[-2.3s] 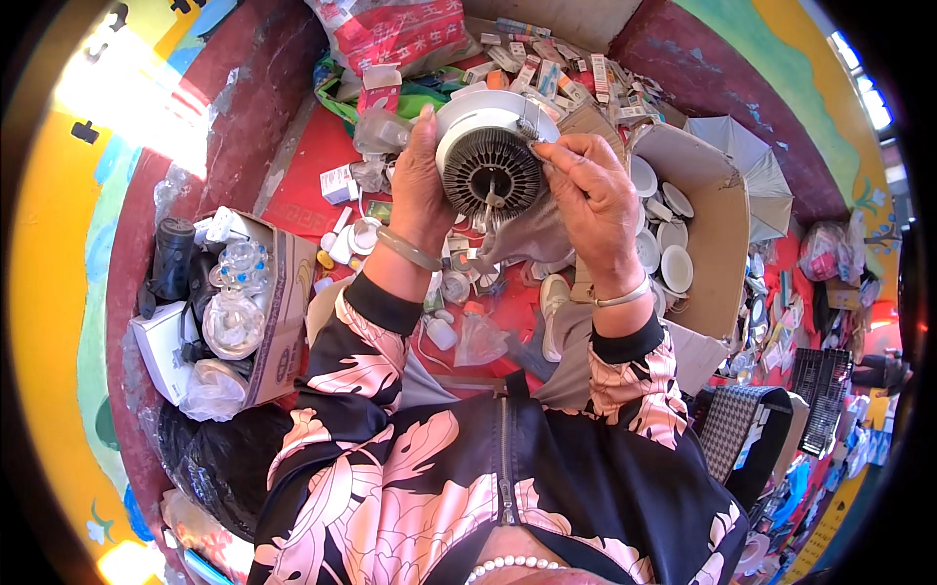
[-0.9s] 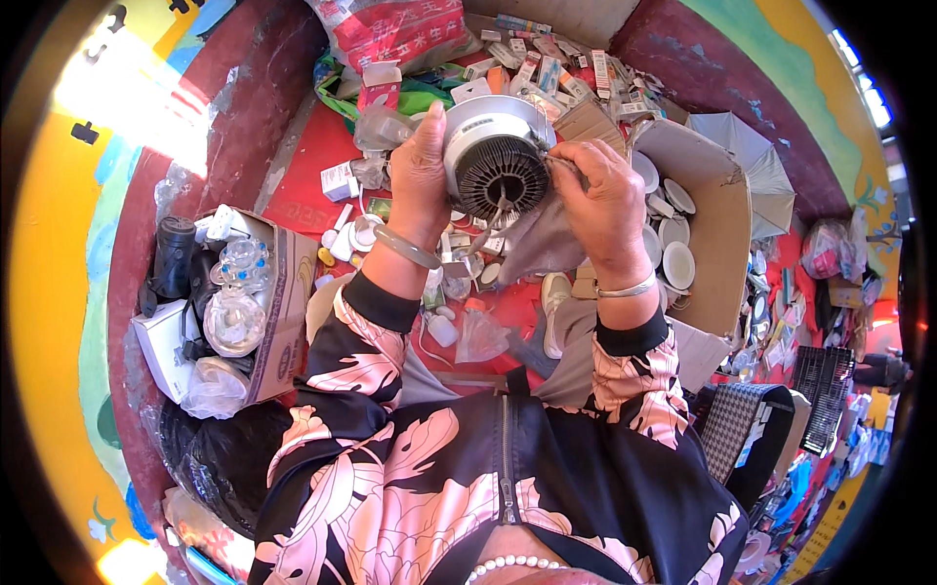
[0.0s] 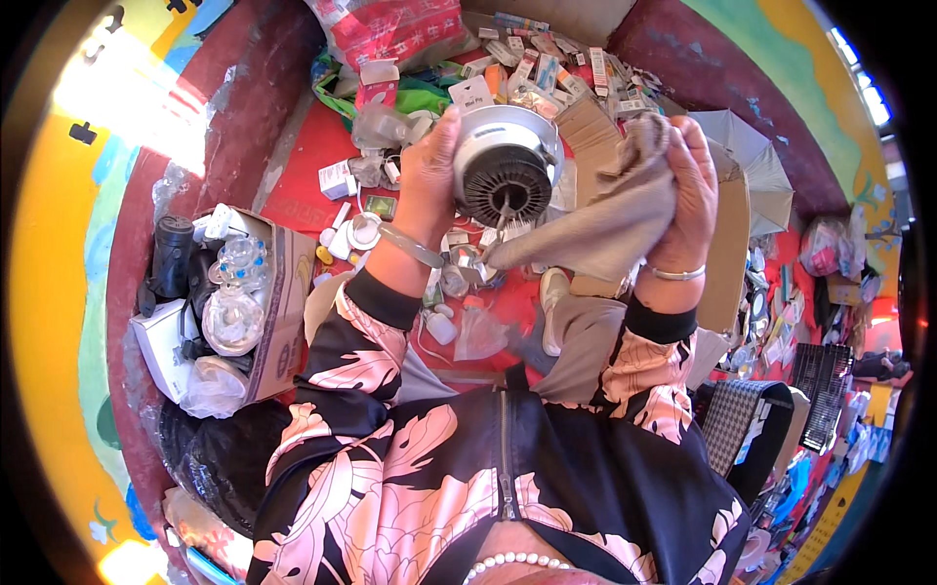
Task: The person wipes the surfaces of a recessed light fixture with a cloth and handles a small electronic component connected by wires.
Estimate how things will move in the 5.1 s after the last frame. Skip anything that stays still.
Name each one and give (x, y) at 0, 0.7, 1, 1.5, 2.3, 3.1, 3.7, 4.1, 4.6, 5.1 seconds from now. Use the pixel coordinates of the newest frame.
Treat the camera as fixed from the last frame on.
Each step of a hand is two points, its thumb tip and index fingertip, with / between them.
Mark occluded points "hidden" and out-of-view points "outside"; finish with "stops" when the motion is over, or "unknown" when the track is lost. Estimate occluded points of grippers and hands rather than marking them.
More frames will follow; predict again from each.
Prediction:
white recessed light fixture with black heat sink: (505, 165) (476, 157) (489, 159) (483, 148) (502, 159) (507, 160) (491, 152) (504, 164) (512, 181) (472, 150)
grey-beige cleaning cloth: (608, 212) (574, 198) (554, 222) (551, 213) (548, 236) (530, 231) (598, 202) (558, 245) (586, 196) (578, 217)
left hand: (449, 111)/(478, 130) (418, 111)/(471, 111) (427, 111)/(476, 113) (413, 106)/(460, 103) (444, 112)/(470, 143) (508, 164)/(473, 180) (422, 109)/(465, 110) (445, 113)/(474, 139) (483, 136)/(478, 158) (411, 123)/(449, 115)
right hand: (661, 137)/(660, 123) (596, 145)/(599, 128) (556, 156)/(549, 132) (567, 165)/(568, 151) (561, 165)/(563, 156) (550, 163)/(555, 158) (619, 162)/(622, 149) (558, 168)/(558, 163) (637, 157)/(632, 148) (590, 179)/(586, 160)

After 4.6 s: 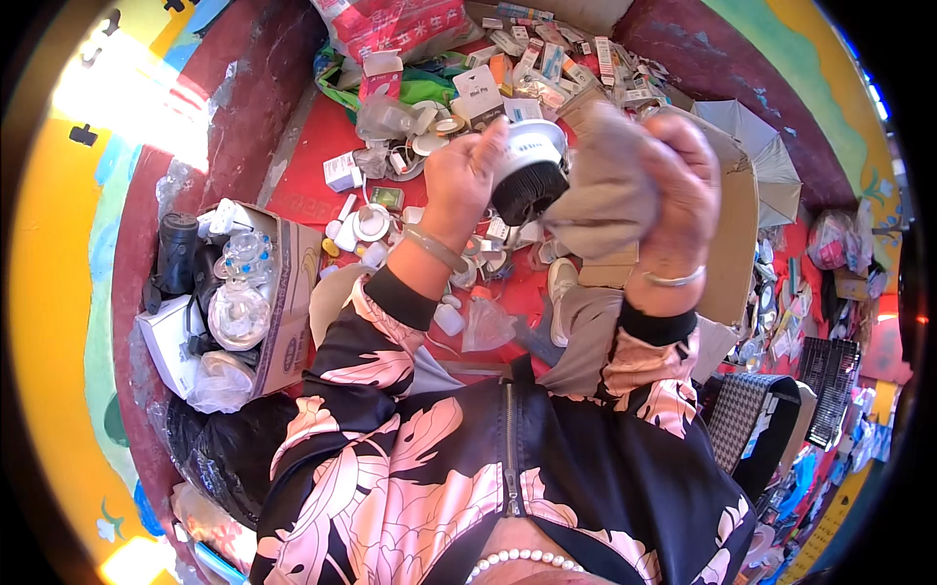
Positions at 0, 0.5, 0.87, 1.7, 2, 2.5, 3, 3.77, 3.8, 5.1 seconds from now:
white recessed light fixture with black heat sink: (527, 171) (487, 139) (484, 128) (482, 124) (474, 123) (459, 122) (458, 108) (476, 117) (476, 117) (468, 133)
grey-beige cleaning cloth: (603, 187) (594, 208) (512, 212) (492, 211) (490, 214) (517, 235) (524, 200) (490, 229) (490, 229) (477, 146)
left hand: (498, 124)/(493, 147) (424, 111)/(463, 104) (429, 101)/(471, 99) (414, 106)/(455, 97) (403, 106)/(444, 98) (392, 105)/(426, 95) (385, 104)/(425, 78) (403, 109)/(440, 91) (403, 110)/(440, 92) (415, 117)/(450, 103)
right hand: (654, 148)/(650, 139) (606, 170)/(602, 150) (522, 160)/(515, 144) (502, 171)/(496, 157) (510, 169)/(506, 162) (513, 193)/(507, 188) (547, 176)/(538, 159) (502, 179)/(496, 157) (505, 178)/(499, 158) (519, 190)/(492, 167)

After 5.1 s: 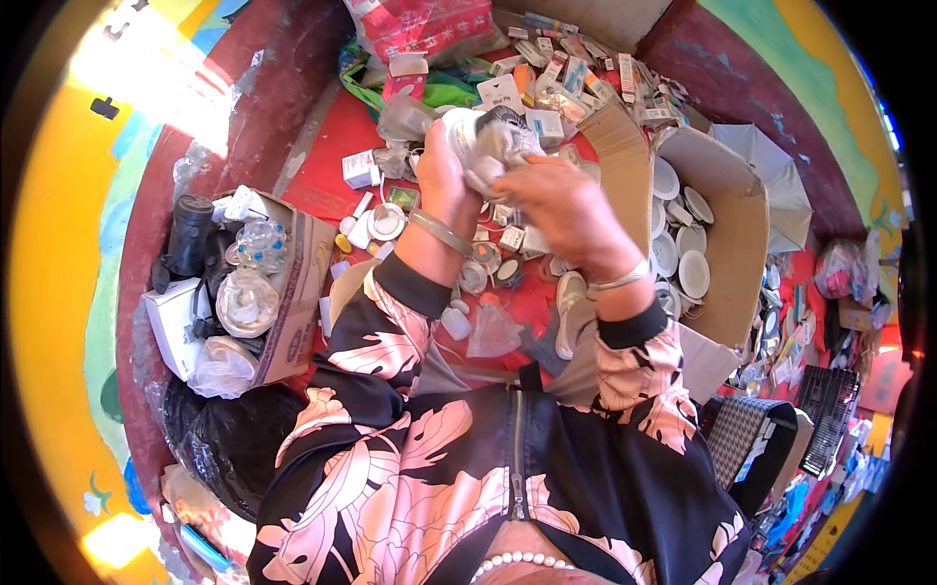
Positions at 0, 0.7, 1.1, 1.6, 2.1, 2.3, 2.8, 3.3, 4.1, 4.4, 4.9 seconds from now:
white recessed light fixture with black heat sink: (490, 140) (519, 134) (547, 155) (557, 162) (532, 160) (543, 176) (505, 142) (520, 138) (475, 149) (421, 192) (369, 295)
grey-beige cleaning cloth: (501, 154) (652, 155) (600, 167) (621, 175) (557, 181) (560, 202) (636, 163) (543, 214) (541, 239) (538, 280) (480, 363)
small wired LED driver box: hidden (575, 255) (537, 237) (587, 255) hidden hidden hidden hidden (489, 292) (448, 294) hidden
left hand: (440, 120)/(475, 109) (460, 110)/(487, 103) (488, 105)/(536, 109) (499, 116)/(526, 117) (492, 124)/(523, 131) (511, 127)/(539, 138) (450, 109)/(480, 105) (489, 119)/(498, 141) (403, 130)/(435, 129) (335, 187)/(373, 165) (291, 307)/(322, 267)
right hand: (539, 200)/(514, 176) (705, 143)/(677, 111) (618, 139)/(604, 115) (653, 154)/(627, 137) (537, 169)/(545, 136) (564, 148)/(568, 139) (676, 143)/(653, 127) (548, 157)/(539, 165) (515, 219)/(508, 206) (511, 250)/(492, 242) (452, 351)/(432, 327)

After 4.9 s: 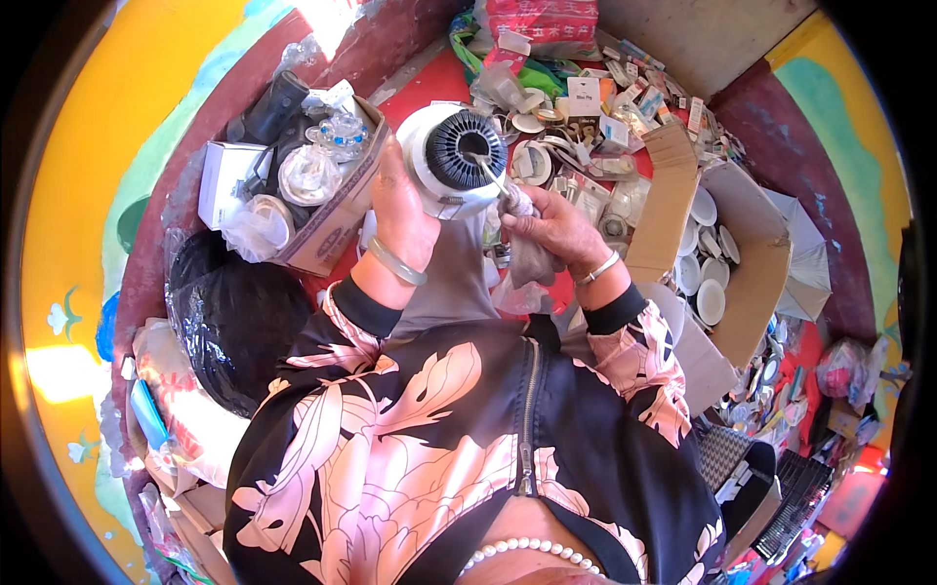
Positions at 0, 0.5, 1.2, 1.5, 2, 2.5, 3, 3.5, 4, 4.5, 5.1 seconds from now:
white recessed light fixture with black heat sink: (454, 158) (442, 264) (458, 265) (463, 277) (461, 267) stops
grey-beige cleaning cloth: (527, 244) (524, 288) (549, 286) (616, 284) (502, 282) (496, 314) (531, 308) (513, 308) (524, 286) (534, 297) (539, 287)
left hand: (387, 140)/(423, 125) (394, 250)/(426, 238) (505, 294)/(502, 283) (497, 289)/(494, 285) (485, 284)/(481, 280) (488, 304)/(491, 298) (495, 304)/(496, 298) (496, 301)/(499, 296) (500, 301)/(507, 293) (500, 295)/(503, 289) (507, 297)/(515, 288)
right hand: (509, 222)/(495, 203) (514, 268)/(505, 264) (567, 237)/(547, 241) (667, 253)/(662, 232) (513, 302)/(513, 282) (504, 318)/(525, 299) (544, 313)/(549, 295) (514, 319)/(529, 293) (529, 266)/(529, 279) (543, 294)/(531, 284) (544, 262)/(531, 267)

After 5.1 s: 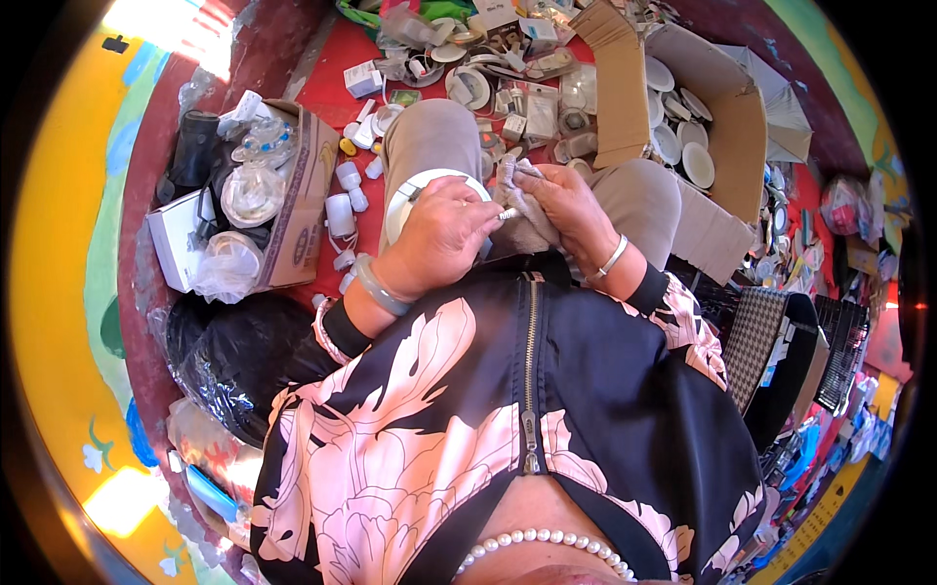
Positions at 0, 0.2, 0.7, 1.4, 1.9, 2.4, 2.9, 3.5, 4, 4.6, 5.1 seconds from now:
white recessed light fixture with black heat sink: (435, 206) (437, 205) (434, 203) (436, 206) (435, 204) (435, 208) (435, 206) (435, 206) (439, 203) (446, 209) (451, 229)
grey-beige cleaning cloth: (521, 202) (531, 197) (530, 202) (598, 144) (515, 203) (518, 218) (520, 213) (530, 189) (530, 218) (576, 185) (624, 130)
small wired LED driver box: hidden hidden hidden (549, 200) hidden hidden hidden hidden hidden hidden (570, 193)
left hand: (492, 223)/(497, 211) (482, 217)/(487, 208) (503, 222)/(499, 204) (494, 200)/(484, 212) (490, 217)/(494, 211) (487, 228)/(499, 214) (489, 227)/(495, 216) (490, 226)/(494, 214) (482, 218)/(479, 208) (477, 218)/(474, 212) (537, 197)/(543, 204)
right hand: (517, 173)/(505, 184) (531, 179)/(517, 181) (526, 199)/(515, 190) (625, 135)/(610, 124) (515, 210)/(497, 197) (524, 211)/(509, 211) (517, 190)/(498, 191) (543, 166)/(525, 166) (546, 209)/(519, 190) (585, 167)/(563, 165) (682, 115)/(658, 98)

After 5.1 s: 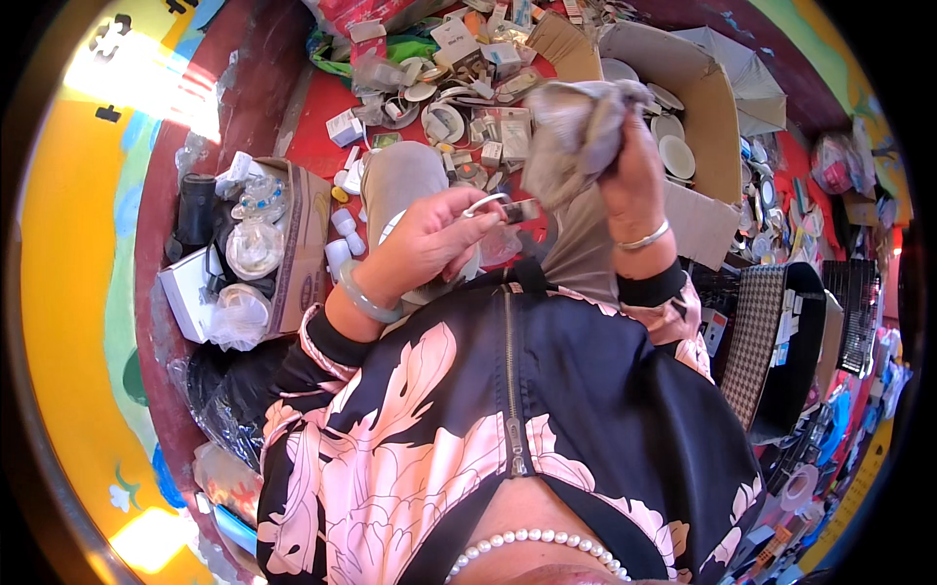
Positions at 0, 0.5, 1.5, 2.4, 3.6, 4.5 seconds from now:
grey-beige cleaning cloth: (574, 139) (555, 156) (490, 171) (477, 182) (453, 150) (457, 168)
small wired LED driver box: (520, 211) (475, 162) hidden (444, 193) (359, 201) (413, 171)
left hand: (488, 219)/(499, 225) (427, 203)/(412, 255) (450, 170)/(459, 163) (448, 219)/(441, 182) (348, 220)/(344, 186) (391, 176)/(396, 172)
right hand: (626, 111)/(600, 100) (603, 145)/(571, 127) (495, 125)/(481, 122) (490, 166)/(468, 154) (478, 152)/(449, 139) (454, 191)/(438, 147)

